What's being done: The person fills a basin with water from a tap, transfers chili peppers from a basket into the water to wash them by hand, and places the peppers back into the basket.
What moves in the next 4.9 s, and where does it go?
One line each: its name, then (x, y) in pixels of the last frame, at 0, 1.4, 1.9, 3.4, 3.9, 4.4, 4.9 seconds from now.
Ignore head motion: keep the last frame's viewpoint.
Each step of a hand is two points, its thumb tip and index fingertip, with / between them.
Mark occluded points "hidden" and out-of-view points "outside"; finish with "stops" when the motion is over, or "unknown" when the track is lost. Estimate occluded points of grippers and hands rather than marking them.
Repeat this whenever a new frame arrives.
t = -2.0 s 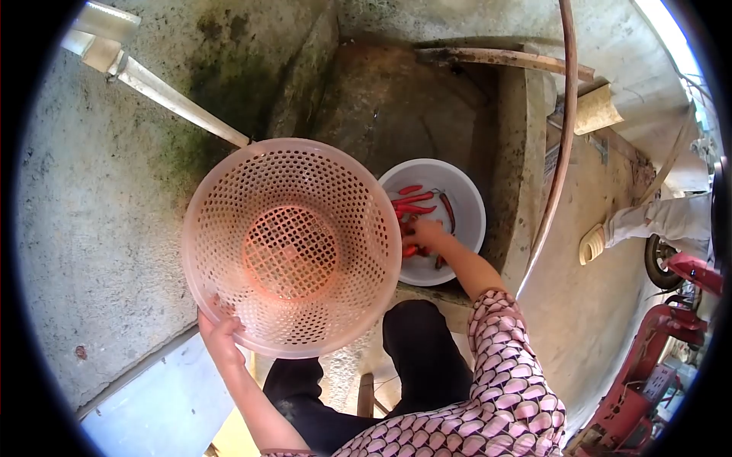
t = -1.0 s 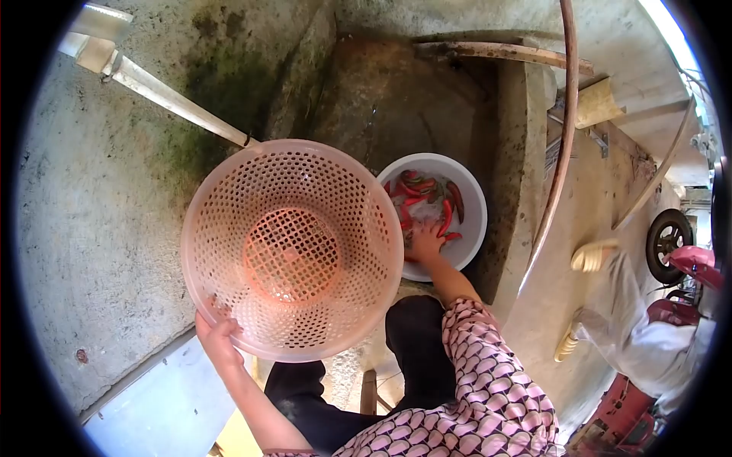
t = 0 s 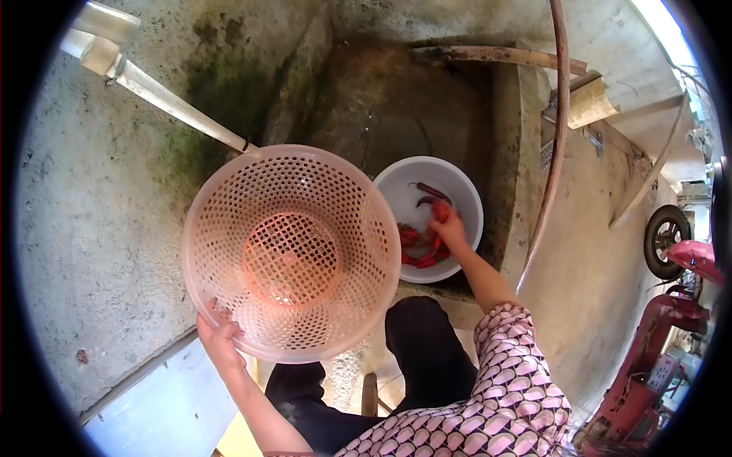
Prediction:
bunch of red and green chili peppers: (426, 232) (422, 231) (421, 225) (403, 212) (419, 213) (418, 230) (415, 223)
right hand: (424, 232)/(433, 211) (422, 262)/(415, 247) (399, 253)/(405, 224) (395, 258)/(396, 233) (388, 223)/(397, 201) (416, 221)/(428, 194) (417, 260)/(408, 232)

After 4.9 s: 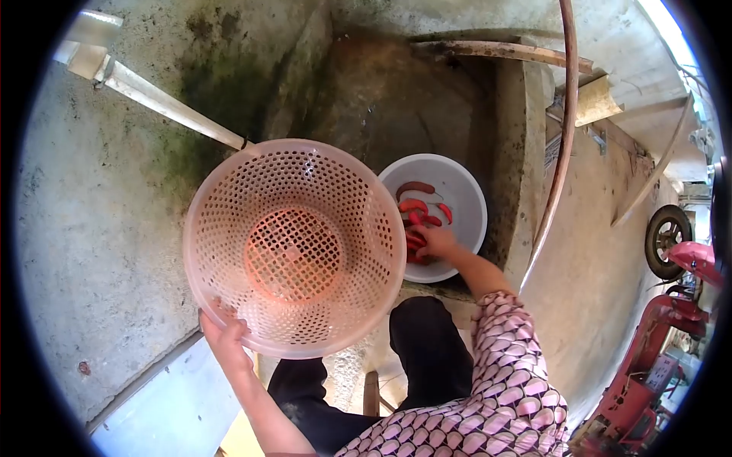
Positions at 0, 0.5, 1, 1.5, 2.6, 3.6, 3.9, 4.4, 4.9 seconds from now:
pink plastic colander basket: (294, 250) (293, 248) (296, 250) (297, 251) (282, 254) (311, 332) (312, 339) (313, 358) (313, 344)
small handful of red chili peppers: hidden hidden (422, 241) (426, 242) (431, 226) (445, 374) (384, 289) (349, 308) (349, 283)
left hand: (236, 323)/(216, 296) (235, 318)/(214, 292) (242, 322)/(221, 295) (242, 323)/(221, 297) (251, 323)/(229, 300) (305, 366)/(291, 356) (311, 371)/(300, 361) (309, 384)/(304, 378) (303, 374)/(297, 365)
right hand: (420, 258)/(412, 230) (413, 241)/(410, 205) (432, 233)/(439, 218) (435, 238)/(442, 211) (413, 226)/(415, 208) (432, 360)/(419, 322) (369, 241)/(366, 251) (332, 271)/(326, 280) (336, 244)/(336, 259)

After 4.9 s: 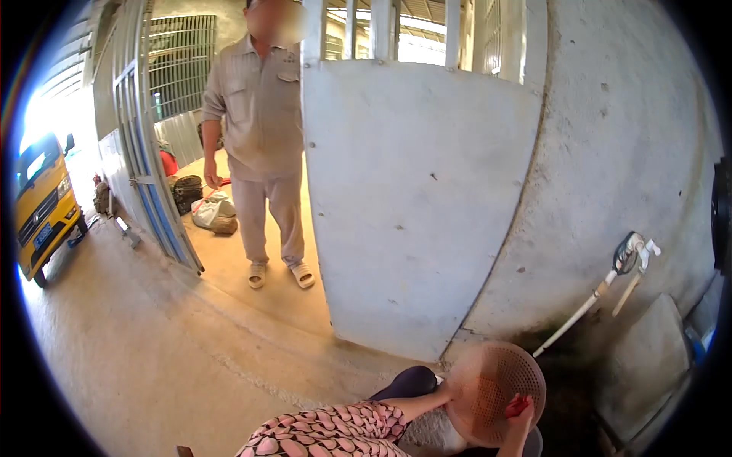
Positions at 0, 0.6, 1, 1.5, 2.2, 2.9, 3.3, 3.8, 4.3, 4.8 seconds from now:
small handful of red chili peppers: (517, 406) (494, 412) (497, 412) (490, 409) stops
left hand: (462, 391)/(460, 388) (451, 395)/(451, 395) (453, 396)/(452, 395) (454, 396)/(454, 393) (460, 396)/(461, 394) (460, 399)/(456, 395) (422, 433)/(437, 423) (396, 451)/(406, 447) (389, 431)/(397, 409) (385, 428)/(379, 420)
right hand: (533, 395)/(526, 398) (523, 415)/(520, 412) (532, 421)/(534, 417) (478, 415)/(481, 412) (480, 415)/(481, 411) (464, 425)/(467, 416) (463, 428)/(466, 418) (463, 433)/(464, 423) stops

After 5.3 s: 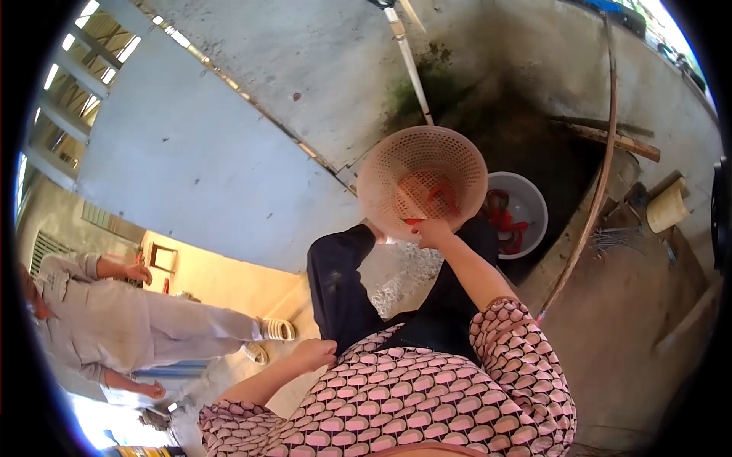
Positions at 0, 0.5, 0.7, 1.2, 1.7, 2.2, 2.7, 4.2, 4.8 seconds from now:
pink plastic colander basket: (422, 186) (421, 179) (422, 185) (407, 190) stops
bunch of red and green chili peppers: (503, 223) (503, 223) (503, 223) (492, 206) (489, 217) (490, 209) (493, 202) (498, 196) (509, 190)
left hand: (335, 359)/(330, 354) (364, 200)/(364, 206) (369, 189)/(369, 189) (346, 190)/(346, 185) (348, 187)/(348, 183) (350, 186)/(350, 182) (348, 186)/(349, 182) (351, 192)/(352, 188) (350, 186)/(351, 182)
right hand: (423, 245)/(415, 234) (413, 238)/(408, 226) (404, 232)/(401, 218) (507, 207)/(512, 207) (483, 234)/(491, 220) (483, 237)/(499, 222) (492, 235)/(496, 223) (492, 229)/(512, 229) (488, 238)/(489, 236)

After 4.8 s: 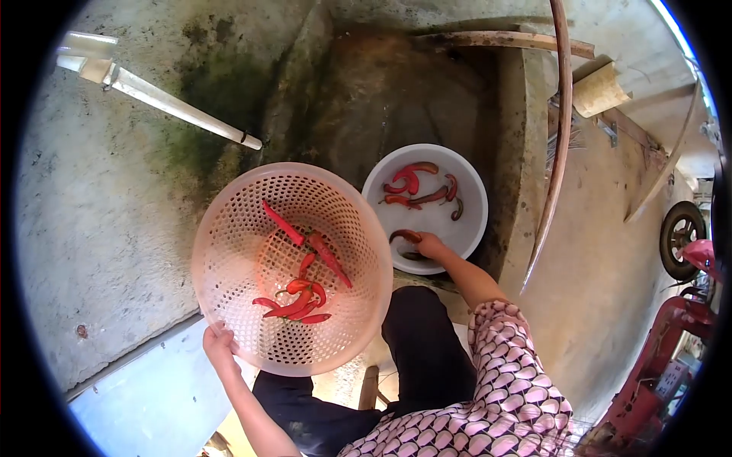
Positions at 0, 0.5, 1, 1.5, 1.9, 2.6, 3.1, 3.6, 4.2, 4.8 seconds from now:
bunch of red and green chili peppers: (420, 191) (420, 191) (424, 195) (424, 212) (422, 207) (417, 205) (420, 218) (431, 210) (423, 216) (408, 213)
right hand: (415, 241)/(414, 236) (365, 248)/(366, 205) (423, 214)/(421, 189) (420, 244)/(425, 238) (428, 219)/(436, 200) (394, 206)/(401, 186) (411, 244)/(414, 230) (422, 246)/(426, 229) (436, 232)/(439, 202) (410, 223)/(400, 203)

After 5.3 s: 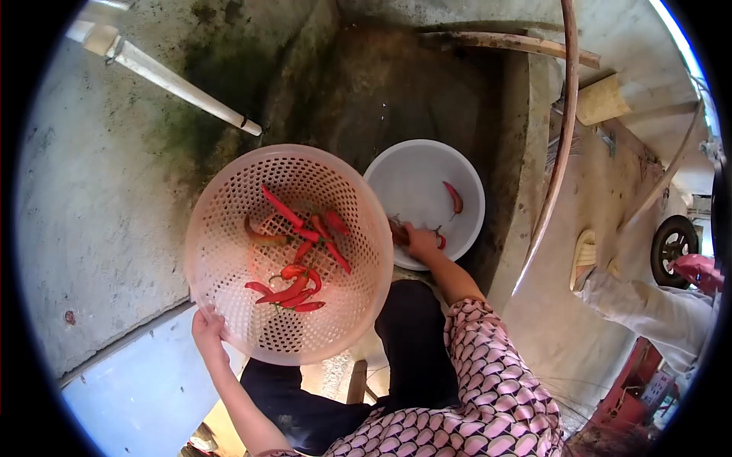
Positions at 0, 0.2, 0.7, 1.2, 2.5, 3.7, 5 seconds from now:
bunch of red and green chili peppers: (412, 233) (399, 222) (414, 218) (425, 214) (405, 197) (321, 244) (284, 255)
right hand: (405, 244)/(402, 223) (400, 238)/(400, 230) (413, 247)/(416, 225) (432, 222)/(438, 221) (402, 206)/(401, 190) (349, 303)/(329, 280) (394, 217)/(393, 206)

